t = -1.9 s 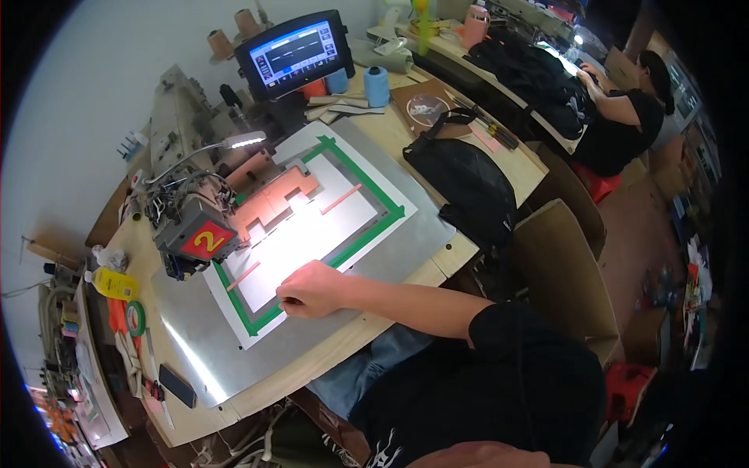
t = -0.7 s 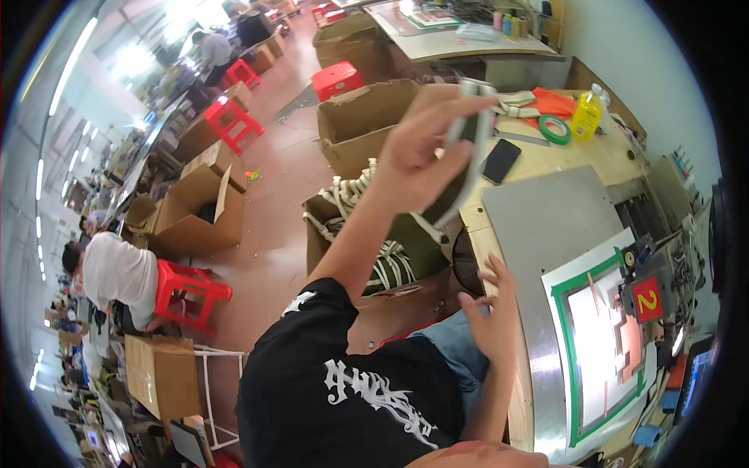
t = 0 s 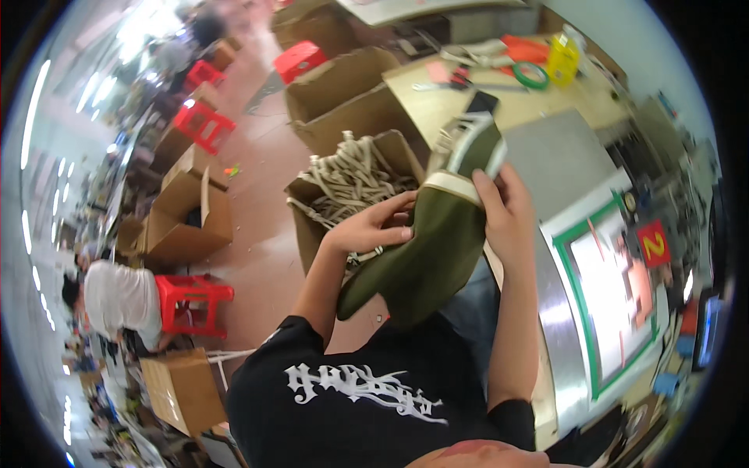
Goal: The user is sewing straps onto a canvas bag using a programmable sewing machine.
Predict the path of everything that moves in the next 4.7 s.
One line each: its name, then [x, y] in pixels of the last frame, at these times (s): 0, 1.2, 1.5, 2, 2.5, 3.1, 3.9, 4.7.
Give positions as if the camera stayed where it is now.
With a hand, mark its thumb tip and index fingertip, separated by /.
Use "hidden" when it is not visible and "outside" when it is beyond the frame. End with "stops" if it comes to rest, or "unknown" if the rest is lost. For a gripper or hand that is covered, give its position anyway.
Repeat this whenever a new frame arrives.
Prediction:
olive green canvas bag with straps: [431, 240] [545, 334] [546, 325] [544, 319] [539, 313] [567, 281] [570, 372] [563, 384]
left hand: [411, 233]/[425, 195] [558, 209]/[583, 173] [548, 244]/[569, 209] [541, 233]/[532, 202] [503, 274]/[503, 250] [440, 295]/[475, 245] [478, 424]/[496, 420] [525, 365]/[545, 340]
right hand: [478, 176]/[473, 173] [632, 331]/[633, 325] [615, 350]/[615, 346] [579, 378]/[593, 370] [567, 330]/[580, 322] [538, 248]/[556, 219] [637, 422]/[650, 412] [595, 421]/[607, 415]

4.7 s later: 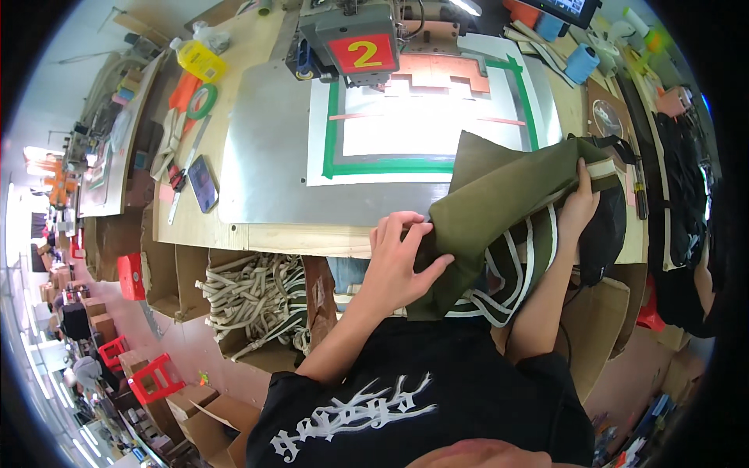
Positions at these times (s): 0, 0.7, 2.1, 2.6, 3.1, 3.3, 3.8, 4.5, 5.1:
olive green canvas bag with straps: [503, 211] [379, 196] [385, 182] [390, 181] [377, 180] [390, 186] [407, 192] [409, 183] [414, 182]
left hand: [445, 259]/[429, 227] [290, 90]/[319, 70] [394, 308]/[392, 279] [409, 312]/[421, 291] [477, 313]/[480, 297] [439, 310]/[440, 298] [311, 248]/[316, 247] [297, 131]/[278, 122] [300, 135]/[298, 125]
right hand: [577, 175]/[578, 158] [592, 192]/[528, 190] [487, 190]/[494, 144] [486, 185]/[495, 145] [489, 179]/[495, 158] [514, 163]/[519, 157] [538, 145]/[534, 147] [505, 112]/[519, 102] [540, 124]/[548, 130]

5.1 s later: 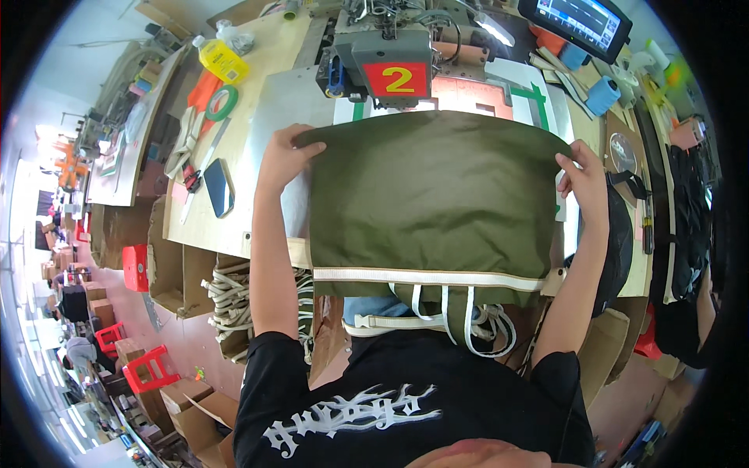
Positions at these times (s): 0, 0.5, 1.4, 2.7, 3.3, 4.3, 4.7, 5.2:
olive green canvas bag with straps: [431, 205] [435, 222] [433, 230] [438, 228] [436, 215] [442, 211] stops
left hand: [319, 148]/[318, 137] [306, 173]/[317, 156] [310, 225]/[322, 212] [362, 206]/[374, 176] [340, 170]/[339, 160] [421, 203]/[436, 183] [430, 211]/[443, 179] [384, 198]/[397, 168]
right hand: [558, 154]/[565, 161] [594, 185]/[574, 186] [557, 217]/[560, 203] [530, 194]/[534, 164] [545, 183]/[547, 171] [557, 218]/[549, 204] [431, 200]/[435, 162] [496, 194]/[507, 160]

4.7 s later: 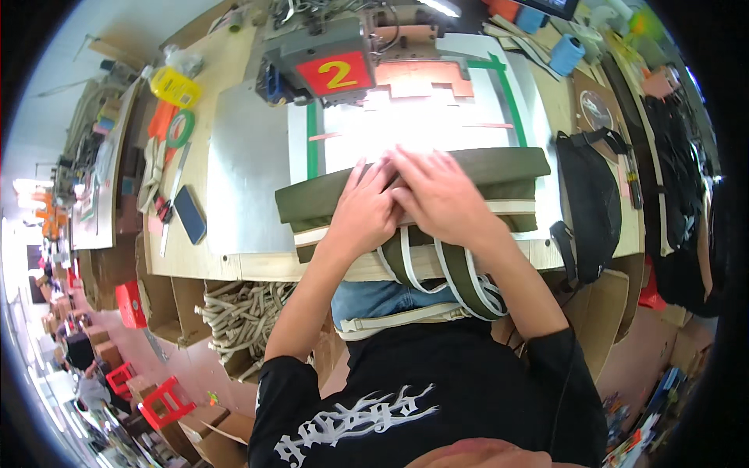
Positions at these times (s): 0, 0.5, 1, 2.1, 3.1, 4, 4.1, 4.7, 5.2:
olive green canvas bag with straps: [412, 197] [410, 197] [415, 200] [414, 171] [417, 176] [407, 153] [407, 148] [408, 132] [409, 129]
left hand: [401, 203]/[409, 168] [351, 197]/[360, 164] [320, 200]/[315, 166] [327, 184]/[318, 150] [326, 187]/[317, 153] [307, 142]/[313, 138] [308, 136]/[313, 129] [309, 116]/[296, 101] [302, 113]/[292, 105]
right hand: [399, 192]/[398, 153] [467, 175]/[474, 138] [514, 168]/[525, 137] [524, 144]/[529, 116] [517, 150]/[525, 126] [516, 116]/[516, 98] [516, 117]/[512, 106] [517, 98]/[512, 93] [514, 93]/[511, 90]

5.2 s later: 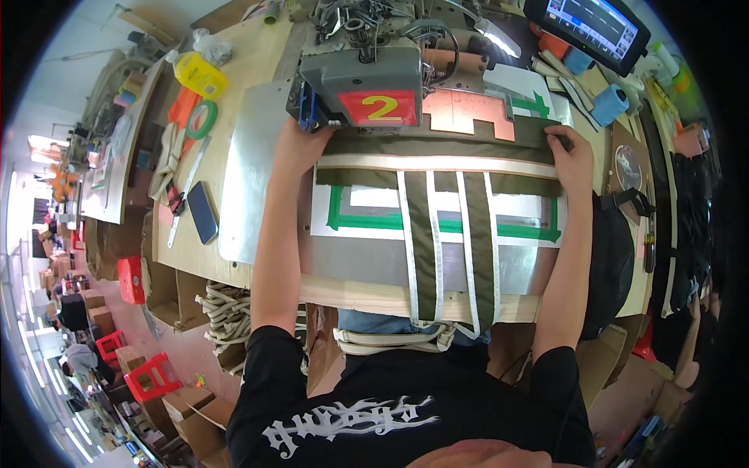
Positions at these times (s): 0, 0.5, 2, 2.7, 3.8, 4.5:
olive green canvas bag with straps: [439, 158] [444, 145] stops
left hand: [330, 125]/[321, 114] [335, 115]/[330, 89] [386, 140]/[355, 147] [384, 139]/[363, 131] [382, 143]/[367, 128] [376, 142]/[360, 128]
right hand: [550, 134]/[548, 130] [551, 122]/[549, 116] [520, 140]/[522, 107] unknown

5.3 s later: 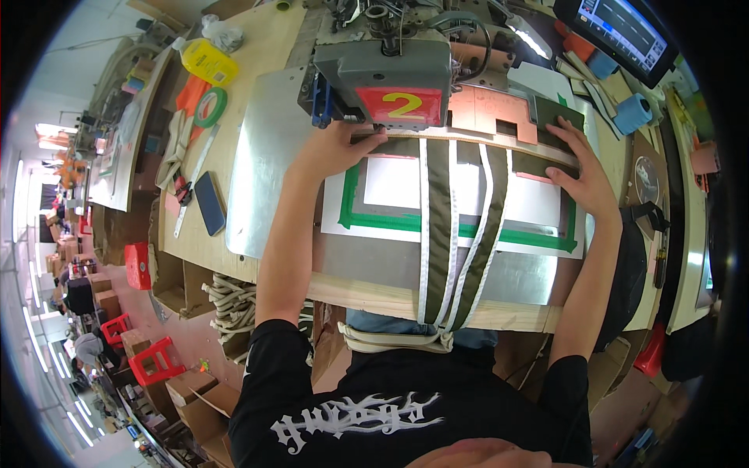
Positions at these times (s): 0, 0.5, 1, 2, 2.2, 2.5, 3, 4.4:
left hand: [381, 139]/[377, 130] [383, 142]/[396, 129] [382, 146]/[383, 131] [375, 139]/[367, 132] [375, 137]/[368, 128] [375, 143]/[366, 125] [366, 137]/[363, 127] [452, 189]/[451, 162]
right hand: [553, 171]/[550, 129] [553, 173]/[546, 141] [554, 173]/[546, 141] [555, 173]/[547, 139] [554, 173]/[548, 141] [554, 173]/[552, 145] [557, 167]/[554, 143] [481, 174]/[491, 171]

